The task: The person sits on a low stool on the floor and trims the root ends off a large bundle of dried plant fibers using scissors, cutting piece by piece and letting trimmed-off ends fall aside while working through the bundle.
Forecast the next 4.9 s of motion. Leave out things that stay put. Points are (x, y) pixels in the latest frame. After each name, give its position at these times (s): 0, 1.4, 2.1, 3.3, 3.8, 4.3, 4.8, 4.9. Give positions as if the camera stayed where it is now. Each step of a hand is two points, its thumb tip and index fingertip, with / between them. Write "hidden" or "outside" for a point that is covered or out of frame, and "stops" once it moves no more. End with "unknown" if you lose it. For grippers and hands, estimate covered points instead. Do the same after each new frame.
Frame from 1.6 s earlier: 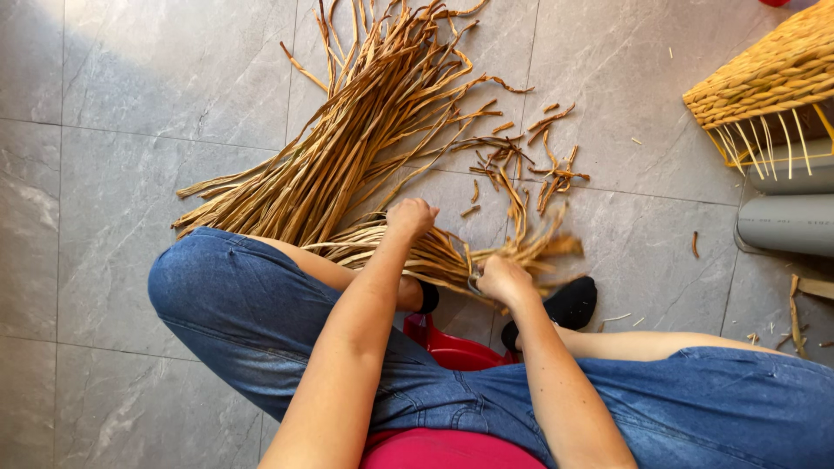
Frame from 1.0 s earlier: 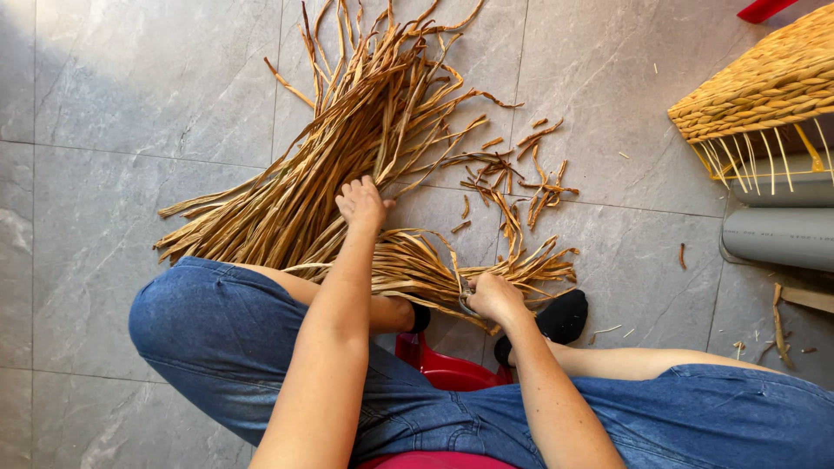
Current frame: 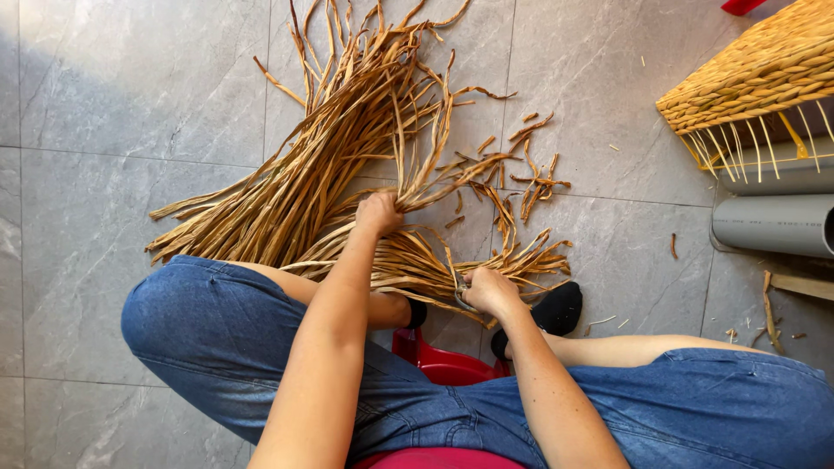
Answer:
metal scissors: (460, 285) (468, 240) (460, 239) (449, 239) (448, 239) (493, 223) (498, 224) (488, 234)
small bunch of dried fibers: (390, 206) (400, 209) (399, 203) (394, 201) (395, 203) (402, 198) (405, 184) (404, 183)
left hand: (411, 212)/(401, 195) (442, 219)/(439, 205) (425, 193)/(433, 197) (421, 187)/(429, 188) (425, 193)/(430, 195) (433, 191)/(435, 187) (437, 175)/(438, 176) (433, 169)/(431, 174)
right hand: (464, 296)/(462, 282) (462, 249)/(469, 221) (446, 261)/(463, 231) (435, 255)/(452, 226) (435, 250)/(446, 224) (475, 221)/(489, 208) (479, 231)/(495, 210) (465, 238)/(486, 215)

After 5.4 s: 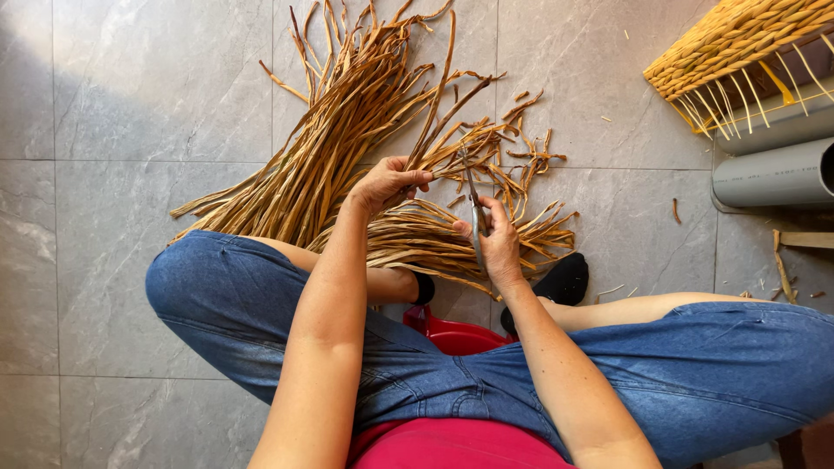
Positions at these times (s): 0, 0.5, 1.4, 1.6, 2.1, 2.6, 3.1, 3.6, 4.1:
metal scissors: (476, 208) (473, 213) (478, 207) (475, 206) (476, 209) (470, 205) (504, 201) (511, 195) (508, 202)
small bunch of dried fibers: (407, 177) (404, 174) (408, 175) (408, 175) (414, 179) (413, 179) (415, 178) (416, 179) (420, 166)
left hand: (437, 173)/(434, 171) (433, 160)/(434, 162) (435, 158)/(439, 164) (432, 154)/(441, 166) (441, 161)/(452, 173) (432, 153)/(454, 166) (435, 155)/(448, 173) (439, 162)/(449, 181) (449, 156)/(456, 157)
right hand: (450, 219)/(477, 196) (450, 231)/(473, 206) (455, 219)/(479, 199) (454, 223)/(477, 198) (455, 225)/(479, 199) (450, 225)/(475, 202) (480, 195)/(494, 185) (487, 192)/(495, 184) (489, 194)/(488, 197)

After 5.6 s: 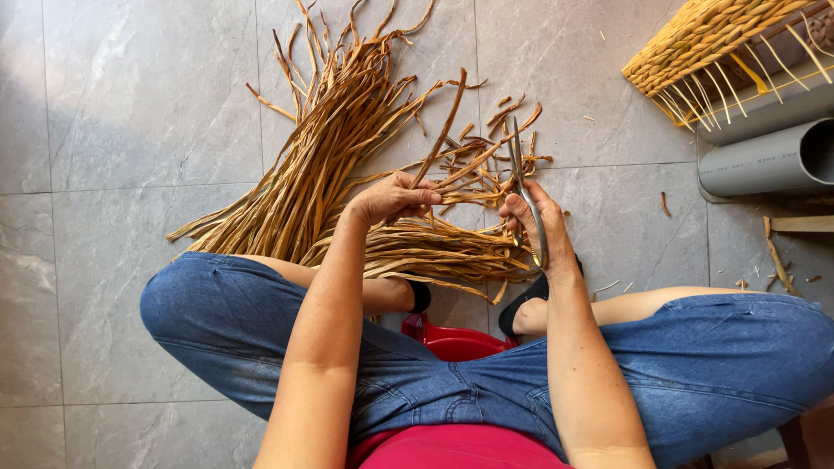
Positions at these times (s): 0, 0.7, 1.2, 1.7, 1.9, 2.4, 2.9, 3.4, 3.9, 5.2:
metal scissors: (523, 193) (514, 201) (507, 194) (479, 192) (442, 216) (436, 270) (442, 277) (444, 277) (433, 262) (457, 199)
small bunch of dried fibers: (412, 195) (419, 198) (434, 203) (416, 225) (414, 233) hidden hidden hidden hidden hidden
handful of long dried fibers: hidden hidden hidden hidden hidden hidden (318, 149) (312, 159) (341, 175) (348, 181)
left hand: (441, 197)/(444, 200) (454, 200)/(450, 208) (473, 203)/(466, 210) (452, 227)/(433, 207) (447, 241)/(430, 234) (336, 138)/(308, 123) (341, 152)/(301, 111) (330, 137)/(317, 123) (375, 168)/(370, 160) (366, 153)/(379, 162)
right hand: (508, 196)/(504, 191) (490, 210)/(504, 188) (485, 205)/(494, 191) (460, 207)/(481, 177) (443, 233)/(443, 205) (439, 280)/(432, 258) (450, 287)/(441, 269) (453, 283)/(443, 265) (436, 267)/(441, 261) (451, 220)/(461, 191)

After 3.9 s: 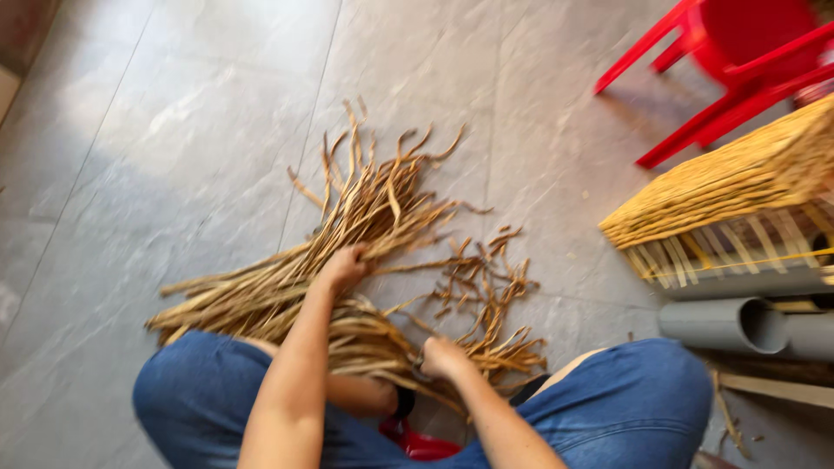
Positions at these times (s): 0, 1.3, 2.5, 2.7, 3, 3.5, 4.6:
metal scissors: (417, 360) (453, 304) (422, 311) (421, 309) (421, 311) (421, 309) (418, 322)
handful of long dried fibers: (352, 261) (360, 269) (367, 283) stops
left hand: (385, 261)/(380, 252) (382, 247)/(391, 257) (388, 263)/(409, 276) (388, 264)/(407, 281) (389, 268)/(406, 282) (386, 267)/(405, 282) (389, 268)/(395, 267)
right hand: (420, 366)/(424, 360) (446, 323)/(458, 297) (408, 330)/(423, 305) (408, 327)/(420, 299) (404, 328)/(418, 301) (403, 326)/(418, 301) (402, 342)/(422, 317)

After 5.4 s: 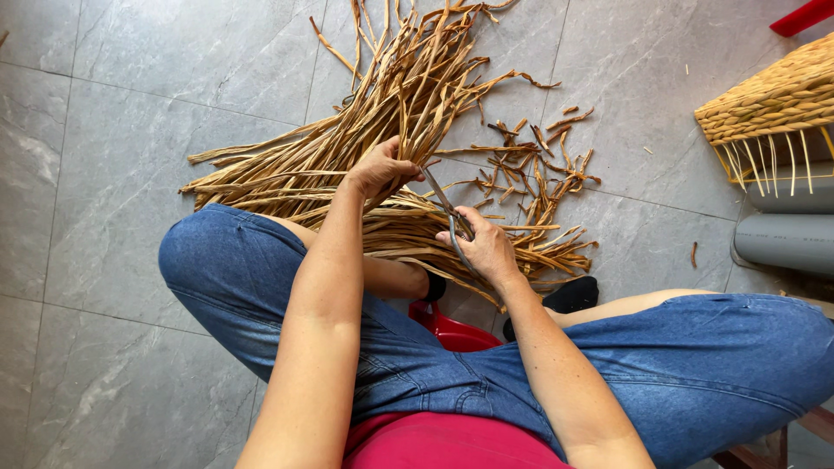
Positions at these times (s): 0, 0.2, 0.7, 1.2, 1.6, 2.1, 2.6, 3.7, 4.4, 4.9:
metal scissors: (452, 216) (452, 215) (449, 215) (479, 192) (479, 192) (483, 189) (479, 188) (481, 188) (500, 200) (503, 188)
left hand: (430, 162)/(431, 141) (427, 158)/(429, 139) (433, 164)/(435, 147) (429, 137)/(435, 142) (435, 151)/(433, 147) (437, 156)/(435, 148) (440, 151)/(442, 157) (444, 157)/(452, 168) (437, 148)/(438, 151) (438, 156)/(429, 173)
right hand: (434, 233)/(454, 208) (436, 231)/(453, 207) (432, 232)/(449, 209) (457, 208)/(478, 184) (456, 208)/(480, 185) (460, 206)/(486, 183) (456, 204)/(481, 180) (461, 207)/(484, 185) (491, 194)/(484, 188) (503, 177)/(483, 174)

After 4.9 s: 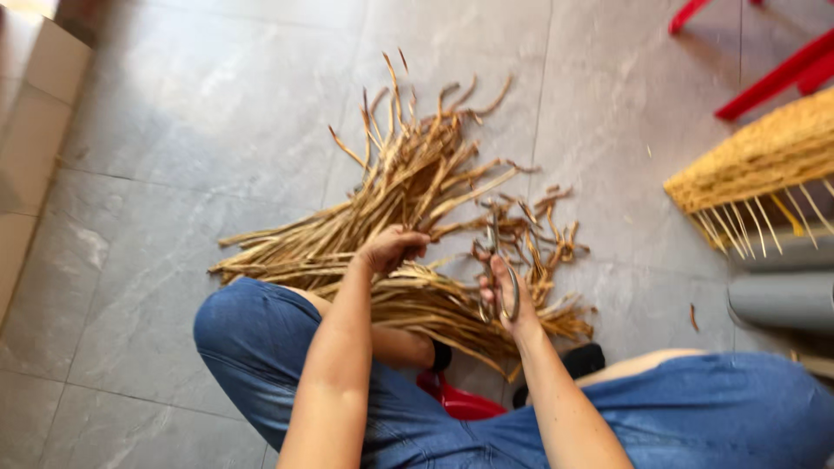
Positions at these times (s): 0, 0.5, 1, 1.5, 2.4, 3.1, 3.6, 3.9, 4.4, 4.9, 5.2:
metal scissors: (496, 261) (544, 252) (507, 259) (516, 256) (514, 263) (521, 261) (524, 259) (534, 260) (503, 281) (535, 267) (572, 272)
handful of long dried fibers: (405, 241) (413, 238) (423, 248) (428, 260) (415, 244) (414, 245) (413, 247) (414, 247) (411, 245) (420, 254) (414, 255)
left hand: (437, 236)/(429, 250) (438, 220)/(448, 231) (452, 244)/(464, 236) (457, 269)/(468, 264) (437, 232)/(446, 226) (437, 234)/(446, 234) (440, 240)/(448, 239) (441, 239)/(449, 239) (435, 233)/(444, 232) (452, 250)/(460, 252) (448, 249)/(455, 252)
right hand: (496, 251)/(478, 249) (535, 247)/(535, 238) (488, 262)/(494, 247) (497, 255)/(500, 244) (501, 260)/(499, 253) (506, 259)/(504, 254) (508, 256)/(507, 250) (521, 253)/(518, 255) (506, 257)/(485, 266) (529, 250)/(518, 254) (565, 248)/(560, 255)

